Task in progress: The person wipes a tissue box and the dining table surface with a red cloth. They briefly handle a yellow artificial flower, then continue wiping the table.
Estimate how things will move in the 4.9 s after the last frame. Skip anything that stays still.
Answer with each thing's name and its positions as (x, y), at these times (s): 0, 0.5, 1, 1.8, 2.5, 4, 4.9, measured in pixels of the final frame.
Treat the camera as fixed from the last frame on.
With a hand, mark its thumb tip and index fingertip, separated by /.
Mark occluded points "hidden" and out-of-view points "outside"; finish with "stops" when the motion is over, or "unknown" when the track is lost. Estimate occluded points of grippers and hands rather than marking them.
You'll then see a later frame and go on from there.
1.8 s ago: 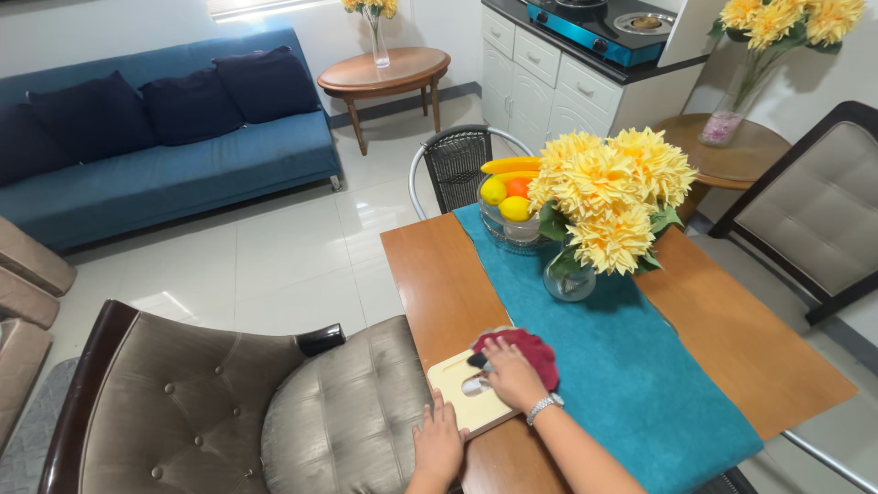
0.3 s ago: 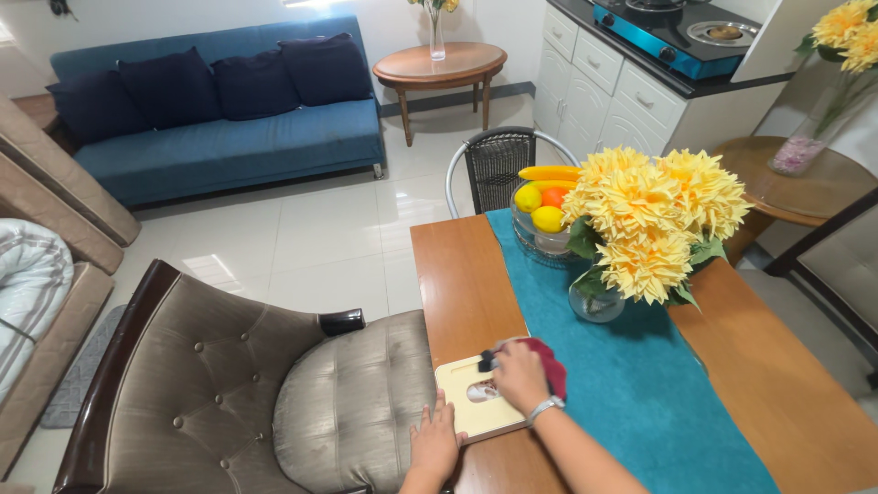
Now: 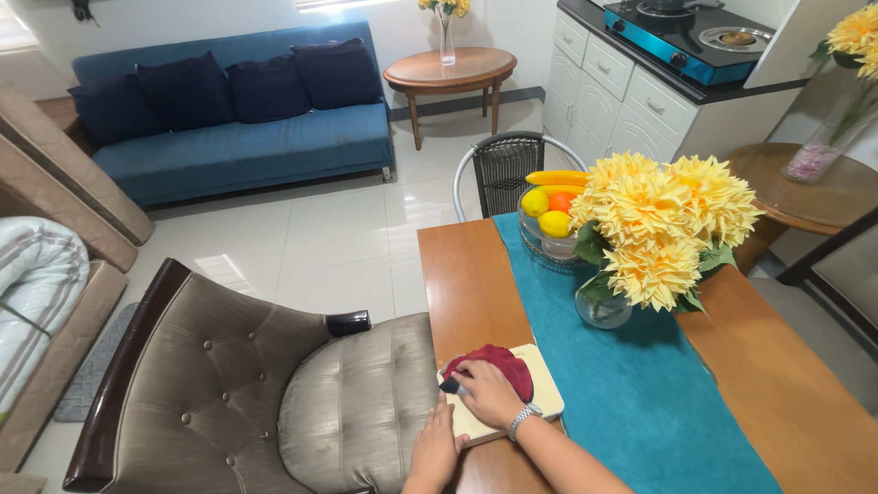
red cloth: (497, 370) (481, 370) (481, 368) (509, 390) (526, 367) (530, 356) (513, 347)
white tissue box with wooden lid: (502, 394) (497, 392) (495, 388) (485, 387) stops
left hand: (468, 438)/(450, 403) (463, 438)/(428, 406) (457, 430)/(432, 407) (451, 427)/(431, 397) (446, 425)/(435, 387) (449, 417)/(450, 386) (451, 424)/(449, 385)
right hand: (463, 396)/(456, 378) (449, 403)/(442, 375) (454, 399)/(442, 376) (485, 426)/(475, 400) (524, 394)/(520, 372) (500, 375)/(490, 357) (506, 367)/(504, 345)

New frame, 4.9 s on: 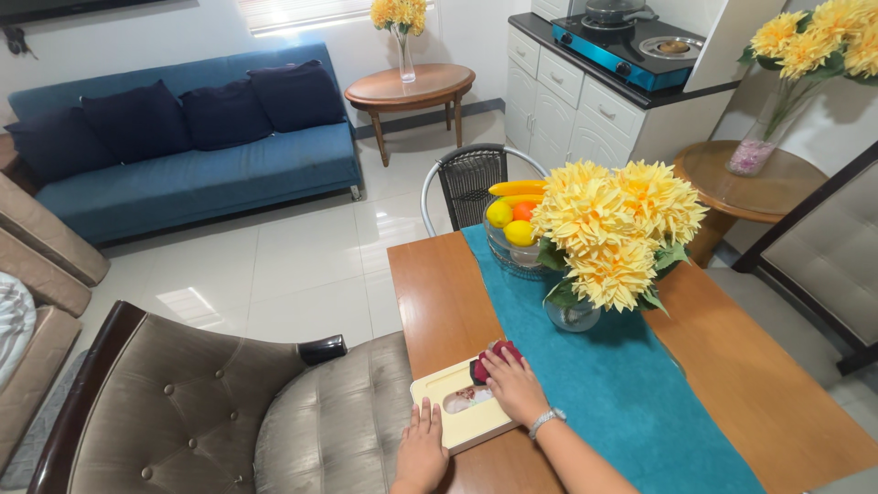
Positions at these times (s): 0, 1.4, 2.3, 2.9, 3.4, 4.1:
red cloth: (494, 361) (499, 358) (485, 356) (503, 356) (489, 364) (480, 347)
right hand: (488, 382)/(485, 360) (504, 376)/(497, 356) (495, 376)/(477, 359) (501, 373)/(494, 359) (475, 388)/(455, 370) (467, 386)/(453, 362)

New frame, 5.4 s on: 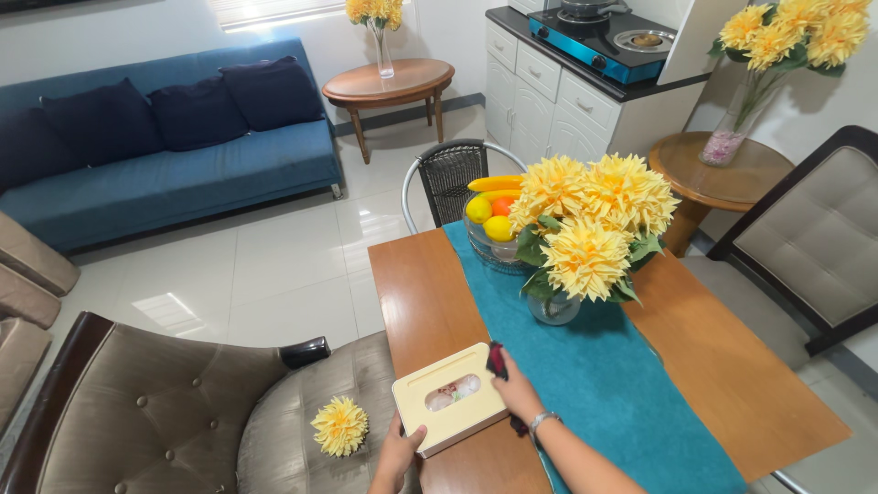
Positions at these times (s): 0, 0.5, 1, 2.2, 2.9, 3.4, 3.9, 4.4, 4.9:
red cloth: (498, 364) (508, 368) (499, 348) (487, 375) (484, 368) (494, 376) (478, 391) (485, 382) (475, 397)
white tissue box with wooden lid: (451, 398) (457, 409) (457, 407) (456, 414) (461, 413) (459, 418) (456, 419) (454, 422) (448, 419)
left hand: (424, 429)/(402, 408) (431, 426)/(397, 415) (443, 441)/(394, 392) (453, 450)/(403, 383) (455, 455)/(405, 387) (449, 458)/(401, 391) (443, 463)/(398, 393) (426, 468)/(387, 401) (440, 458)/(401, 402)
right hand: (493, 379)/(501, 349) (507, 385)/(502, 363) (503, 363)/(494, 347) (457, 392)/(456, 369) (480, 384)/(478, 366) (476, 394)/(472, 373) (455, 420)/(452, 393) (486, 390)/(492, 368) (451, 431)/(446, 404)

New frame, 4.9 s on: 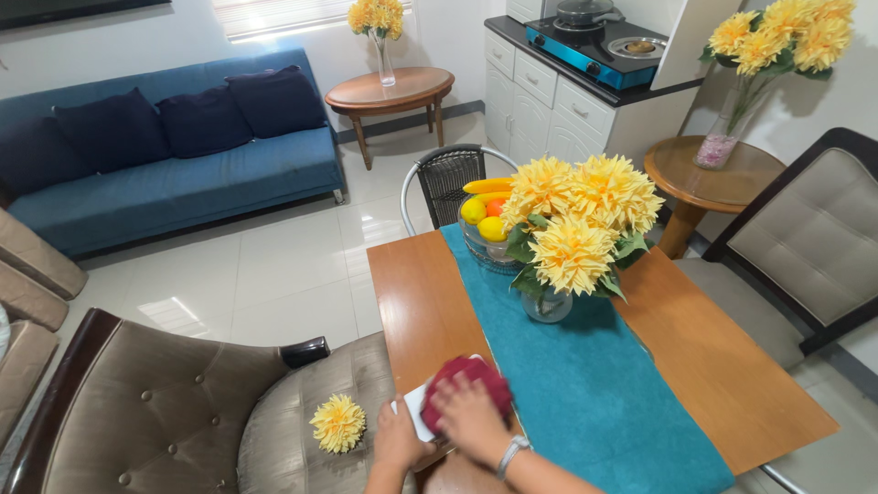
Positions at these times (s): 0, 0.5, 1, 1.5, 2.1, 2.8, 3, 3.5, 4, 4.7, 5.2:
red cloth: (466, 388) (480, 370) (470, 369) (473, 350) (447, 371) (439, 359) (439, 381) (452, 379) (458, 361) (467, 365) (475, 364)
white tissue box with wooden lid: (440, 410) (449, 404) (438, 405) (457, 391) (447, 410) (436, 406) (442, 413) (433, 402) (438, 394) (447, 399) (454, 396)
left hand: (433, 448)/(395, 394) (453, 443)/(421, 378) (463, 426)/(432, 365) (455, 416)/(417, 360) (446, 421)/(410, 370) (441, 427)/(408, 376) (442, 419)/(420, 372) (436, 414)/(399, 367) (441, 421)/(396, 359) (465, 416)/(427, 349) (470, 416)/(435, 351)
right hand: (443, 421)/(439, 395) (481, 378)/(487, 356) (474, 381)/(475, 359) (472, 360)/(477, 340) (427, 401)/(421, 376) (437, 378)/(429, 363) (426, 415)/(414, 408) (432, 411)/(425, 400) (457, 371)/(464, 352) (465, 371)/(466, 351) (485, 368)/(472, 364)

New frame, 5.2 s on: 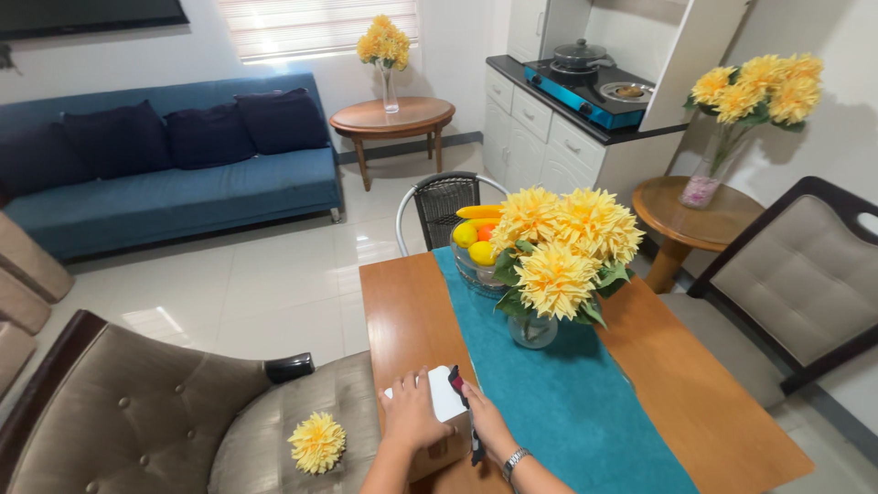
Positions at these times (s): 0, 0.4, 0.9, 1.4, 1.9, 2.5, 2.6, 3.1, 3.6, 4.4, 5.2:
red cloth: (458, 384) (434, 404) (469, 401) (455, 390) (434, 402) (431, 410) (457, 394) (456, 399) (473, 391) (461, 396) (450, 402)
white tissue box with wooden lid: (435, 414) (459, 414) (428, 437) (427, 436) (429, 428) (438, 421) (426, 430) (427, 428) (434, 429) (441, 438) (440, 441)
left hand: (450, 435)/(419, 369) (442, 451)/(400, 385) (421, 476)/(374, 413) (419, 478)/(372, 417) (419, 479)/(370, 417) (420, 469)/(373, 413) (418, 472)/(372, 412) (420, 471)/(375, 411) (413, 465)/(376, 401) (406, 476)/(421, 430) (418, 467)/(429, 440)
right hand: (467, 389)/(456, 384) (427, 418)/(419, 396) (442, 410)/(442, 391) (447, 399)/(451, 377) (412, 428)/(407, 403) (411, 438)/(404, 413) (432, 416)/(429, 392) (433, 424)/(430, 400) (475, 394)/(479, 382) (459, 398)/(456, 390) (427, 416)/(418, 402)

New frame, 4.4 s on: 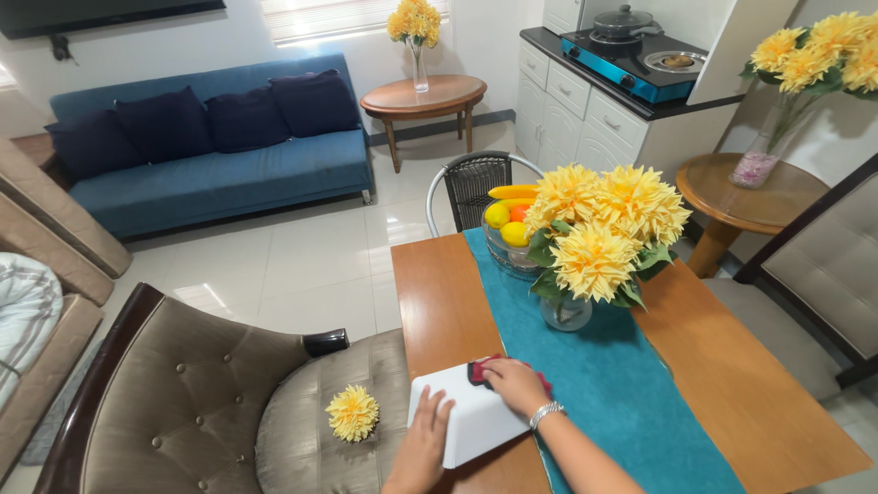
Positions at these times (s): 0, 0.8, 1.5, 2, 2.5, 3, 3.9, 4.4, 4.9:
red cloth: (488, 372) (478, 378) (494, 370) (495, 373) (496, 384) (484, 360) (467, 364) (456, 374) (492, 364)
left hand: (435, 446)/(449, 403) (447, 438)/(457, 414) (445, 439)/(421, 387) (456, 462)/(424, 392) (479, 447)/(452, 381) (481, 430)/(454, 361) (469, 436)/(431, 371) (459, 448)/(420, 382) (467, 429)/(434, 366)
right hand: (486, 374)/(484, 367) (455, 390)/(447, 376) (472, 380)/(473, 362) (498, 379)/(503, 360) (496, 390)/(502, 368) (486, 371)/(487, 348) (471, 374)/(474, 350) (450, 395)/(450, 363) (496, 372)/(483, 380)

